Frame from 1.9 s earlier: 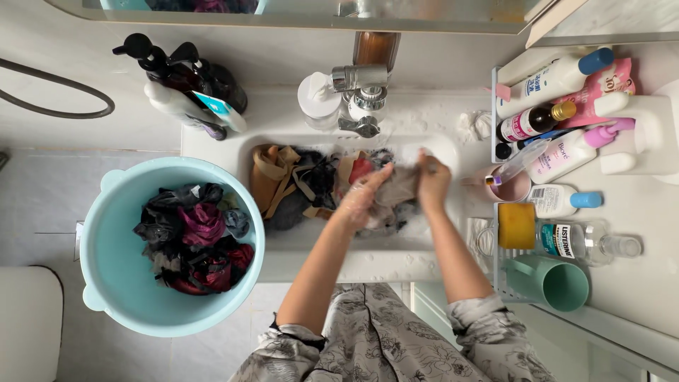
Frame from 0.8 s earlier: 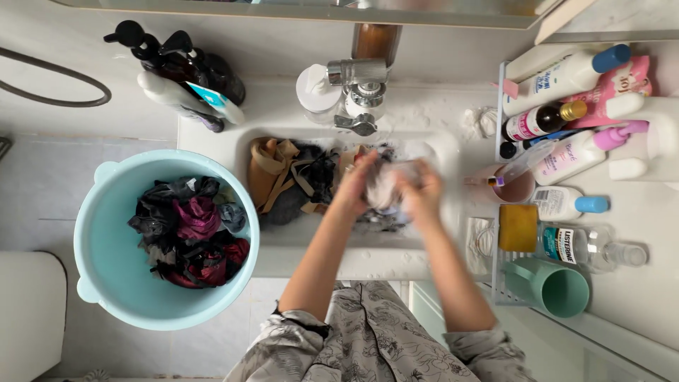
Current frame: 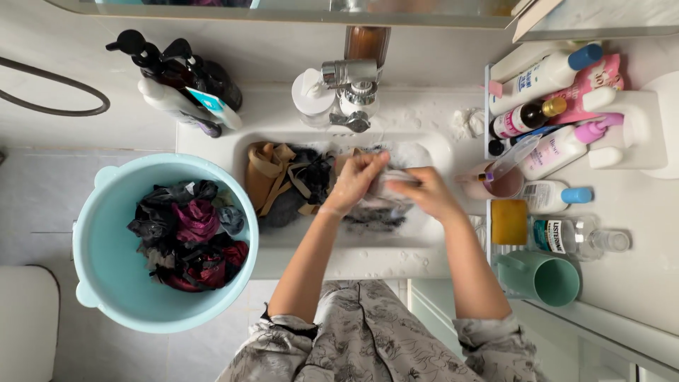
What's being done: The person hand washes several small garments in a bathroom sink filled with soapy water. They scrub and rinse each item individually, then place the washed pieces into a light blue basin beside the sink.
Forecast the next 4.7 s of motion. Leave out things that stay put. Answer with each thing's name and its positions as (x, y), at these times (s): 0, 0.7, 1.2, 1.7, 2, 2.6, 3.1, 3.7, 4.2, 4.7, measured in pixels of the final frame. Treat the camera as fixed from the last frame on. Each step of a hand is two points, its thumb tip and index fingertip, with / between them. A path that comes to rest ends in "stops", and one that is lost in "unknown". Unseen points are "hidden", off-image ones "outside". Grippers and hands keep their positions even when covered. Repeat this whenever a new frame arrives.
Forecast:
pale pink underwear with gray waistband: (388, 183) (406, 189) (362, 173) (372, 181) (389, 194) (437, 168) (379, 182) (377, 165) (392, 184) (364, 196)
left hand: (384, 160)/(387, 172) (409, 193)/(405, 210) (321, 151)/(346, 144) (363, 177)/(378, 173) (366, 184)/(361, 186) (390, 187)/(392, 179) (370, 159)/(385, 162) (296, 164)/(310, 154) (370, 168)/(397, 150) (340, 161)/(353, 154)
right hand: (395, 189)/(394, 184) (424, 118)/(420, 132) (408, 195)/(410, 180) (363, 167)/(366, 177) (439, 142)/(420, 165) (481, 122)/(462, 133) (379, 182)/(376, 173) (450, 145)/(447, 146) (382, 196)/(403, 144) (369, 184)/(371, 185)

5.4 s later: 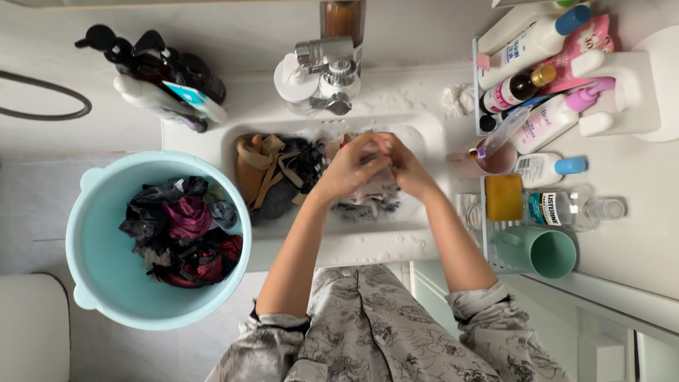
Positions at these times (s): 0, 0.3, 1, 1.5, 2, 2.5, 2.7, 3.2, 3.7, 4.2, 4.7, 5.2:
pale pink underwear with gray waistband: (373, 183) (388, 172) (367, 184) (369, 167) (335, 188) (378, 172) (377, 177) (367, 173) (372, 177) (368, 160) (364, 183) (383, 139)
left hand: (384, 158)/(380, 147) (379, 200)/(382, 170) (343, 191)/(327, 175) (335, 172)/(332, 176) (346, 154)/(334, 175) (330, 215)/(324, 199) (345, 193)/(342, 191) (347, 201)/(348, 194) (389, 178)/(380, 175) (327, 157)/(318, 161) (360, 204)/(353, 162) (363, 164)/(349, 137)
right hand: (386, 170)/(377, 151) (413, 166)/(401, 150) (396, 200)/(413, 190) (426, 155)/(408, 151) (354, 224)/(344, 208) (419, 175)/(421, 166) (405, 184)/(413, 179) (401, 187)/(398, 185) (366, 198)/(365, 177) (408, 163)/(407, 152) (376, 200)/(384, 177) (426, 143)/(427, 141)

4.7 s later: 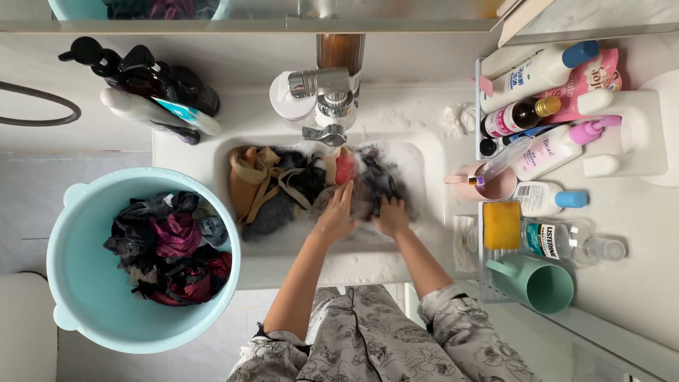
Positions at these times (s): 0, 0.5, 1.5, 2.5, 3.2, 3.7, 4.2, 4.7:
pale pink underwear with gray waistband: (362, 199) (382, 165) (367, 203) (186, 237) (215, 240) stops
coral red underwear with beige waistband: (341, 167) (341, 167) (341, 167) (341, 167) (341, 167) (341, 167) (319, 175) (384, 162)
black underwear with beige waistband: (301, 178) (301, 178) (301, 178) (301, 178) (301, 178) (325, 187) (304, 187) (289, 171)
small black garment: (384, 183) (384, 183) (384, 183) (384, 183) (337, 205) (395, 195) (372, 193) (372, 193)
left hand: (357, 221)/(351, 178) (361, 184)/(347, 155) (372, 160)/(382, 157) (278, 198)/(283, 186) (321, 190)/(337, 187) (343, 192)/(328, 201) (309, 186)/(324, 186) (293, 177)/(280, 188)
right hand: (374, 215)/(382, 191) (428, 169)/(429, 167) (362, 191)/(368, 205) (204, 260)/(186, 229) (343, 203)/(340, 201) (402, 185)/(406, 171) (318, 192)/(323, 173) (395, 160)/(399, 156)

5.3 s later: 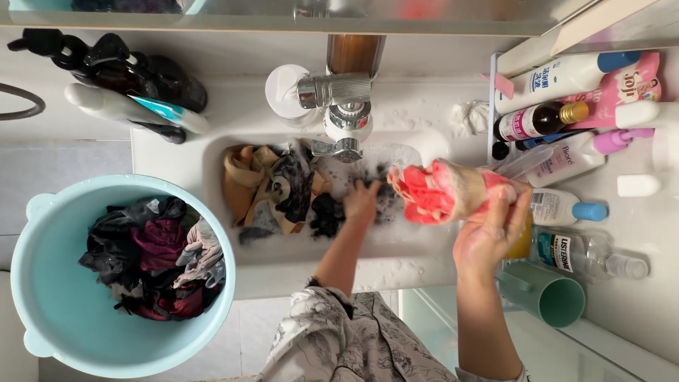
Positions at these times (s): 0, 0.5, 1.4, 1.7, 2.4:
coral red underwear with beige waistband: (446, 192) (396, 180) (390, 179) (389, 175) (377, 179)
small black garment: (331, 212) (330, 181) (365, 196) stops
left hand: (372, 197)/(378, 179) (329, 186)/(318, 170) (357, 164)/(351, 157) (343, 161)/(335, 143) (369, 163)/(376, 169)
right hand: (506, 188)/(502, 187) (391, 172)/(423, 161) (415, 173)/(412, 167) (426, 165)/(429, 162) (386, 154)/(385, 169)

